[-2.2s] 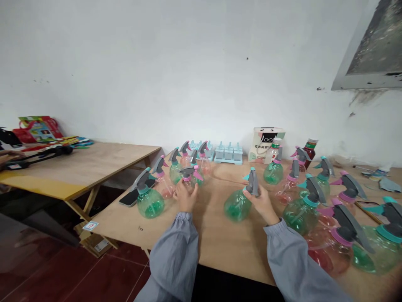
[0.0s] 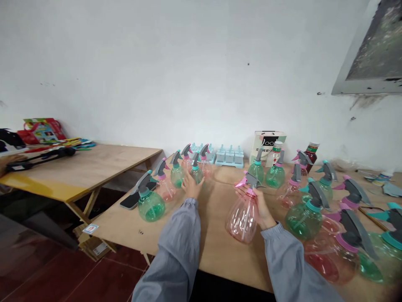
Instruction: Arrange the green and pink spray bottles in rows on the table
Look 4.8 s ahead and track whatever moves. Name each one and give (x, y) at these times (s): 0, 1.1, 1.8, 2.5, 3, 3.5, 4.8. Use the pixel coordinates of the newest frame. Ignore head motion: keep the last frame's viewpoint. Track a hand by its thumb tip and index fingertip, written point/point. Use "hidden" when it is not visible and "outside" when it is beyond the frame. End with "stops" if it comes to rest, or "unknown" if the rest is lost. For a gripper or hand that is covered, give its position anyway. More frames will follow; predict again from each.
pink spray bottle: (244, 214) (249, 226) (246, 220) (267, 182) stops
green spray bottle: (195, 171) (207, 179) (207, 178) (215, 185) (235, 205) (240, 214) (238, 225)
pink spray bottle: (205, 164) (205, 164) (205, 164) (205, 164) (205, 164) (205, 164) (210, 180)
left hand: (203, 177)/(186, 168) (213, 187)/(202, 174) (213, 188)/(202, 174) (218, 196)/(210, 179) (238, 216)/(228, 194) unknown
right hand: (252, 184)/(237, 181) (262, 187)/(241, 182) (255, 188)/(246, 188) (263, 175)/(272, 170) (230, 198)/(237, 183) (250, 194)/(236, 189) (249, 207)/(235, 188)

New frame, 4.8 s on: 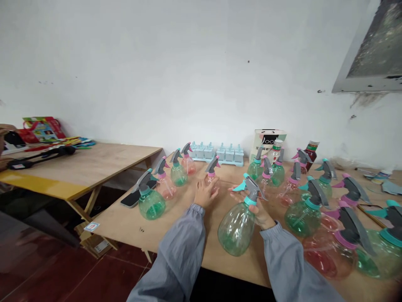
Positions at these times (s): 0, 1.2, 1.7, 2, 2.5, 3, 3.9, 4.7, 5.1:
green spray bottle: (239, 222) (271, 206) stops
pink spray bottle: (211, 178) (216, 193) (229, 221) (239, 231) (250, 238) (250, 239) (273, 227) (284, 245) (284, 245)
green spray bottle: (151, 200) (151, 200) (151, 200) (151, 200) (151, 200) (151, 200) hidden (201, 222) (209, 235)
left hand: (217, 189)/(218, 178) (223, 205)/(223, 193) (235, 249)/(241, 227) (156, 227)/(163, 213) (155, 201)/(142, 187) (159, 198)/(145, 188) unknown
right hand: (249, 204)/(236, 186) (265, 210)/(283, 197) (225, 214)/(228, 191) (243, 195)/(232, 194) (262, 193)/(238, 184) (261, 196)/(236, 187) (274, 217)/(272, 206) (278, 227)/(296, 209) (277, 238)/(299, 224)

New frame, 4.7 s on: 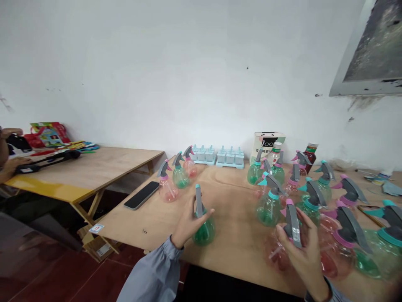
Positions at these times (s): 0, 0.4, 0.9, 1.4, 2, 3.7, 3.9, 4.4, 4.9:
green spray bottle: (202, 223) (210, 235) (212, 243) (216, 241) (223, 240) (246, 233) stops
pink spray bottle: (167, 186) (167, 186) (167, 186) (167, 186) (167, 186) hidden (214, 197) stops
left hand: (210, 209)/(202, 193) (214, 209)/(215, 202) (215, 208)/(217, 207) (216, 207)/(216, 209) (241, 222)/(236, 209) unknown
right hand: (277, 227)/(294, 209) (276, 238)/(297, 223) (275, 243)/(295, 228) (271, 245)/(290, 231) (271, 246)/(290, 232) (278, 249)/(270, 235) stops

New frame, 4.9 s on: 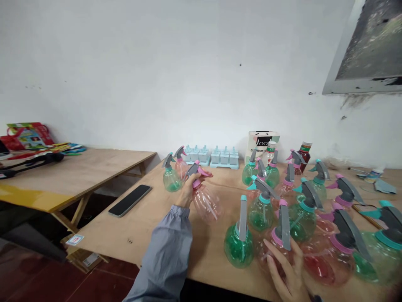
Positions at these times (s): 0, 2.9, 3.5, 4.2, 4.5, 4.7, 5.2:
pink spray bottle: (205, 199) (228, 204) stops
green spray bottle: (171, 177) (195, 202) (192, 199) (201, 215) stops
pink spray bottle: (181, 164) (181, 164) (181, 164) (181, 164) (181, 165) (182, 169) (172, 195)
left hand: (201, 171)/(203, 173) (186, 181)/(190, 175) (189, 187)/(193, 177) (175, 172)/(178, 171) (184, 162)/(180, 158) (185, 164)/(181, 162) (174, 180)/(172, 175)

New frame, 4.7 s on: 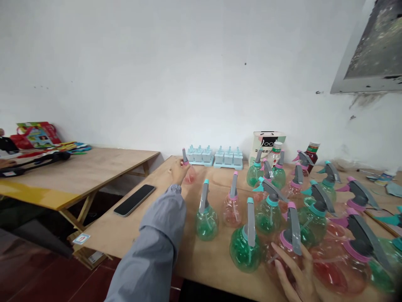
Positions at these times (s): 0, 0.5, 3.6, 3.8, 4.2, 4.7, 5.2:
green spray bottle: (207, 217) (207, 217) (207, 217) (207, 217) (207, 218) (206, 229) (206, 230)
pink spray bottle: (188, 170) (180, 198) (182, 170) (185, 167) stops
left hand: (189, 165)/(185, 163) (179, 181)/(176, 176) (188, 174)/(181, 168) (189, 168)/(182, 165) (214, 218)/(214, 187) (198, 189)/(206, 190) (197, 192)/(207, 194)

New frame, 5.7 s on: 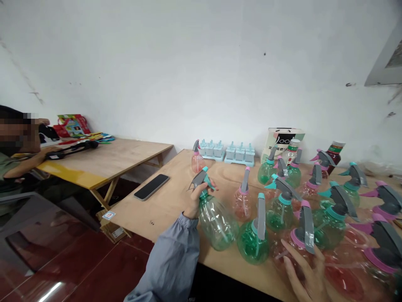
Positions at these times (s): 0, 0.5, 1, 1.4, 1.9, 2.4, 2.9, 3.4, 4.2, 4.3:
pink spray bottle: (243, 199) (243, 199) (243, 199) (243, 199) (222, 198) (222, 204) (222, 197) (220, 199) (174, 184) (176, 183)
green spray bottle: (215, 216) (183, 176) (188, 169) stops
left hand: (205, 179)/(215, 182) (190, 161)/(187, 159) (193, 159)/(181, 150) (239, 195)/(237, 170) (217, 171)/(219, 171) (223, 172)/(226, 178) (219, 169)/(219, 175) (219, 170)/(219, 176) (181, 168)/(177, 167) (183, 169)/(177, 164)

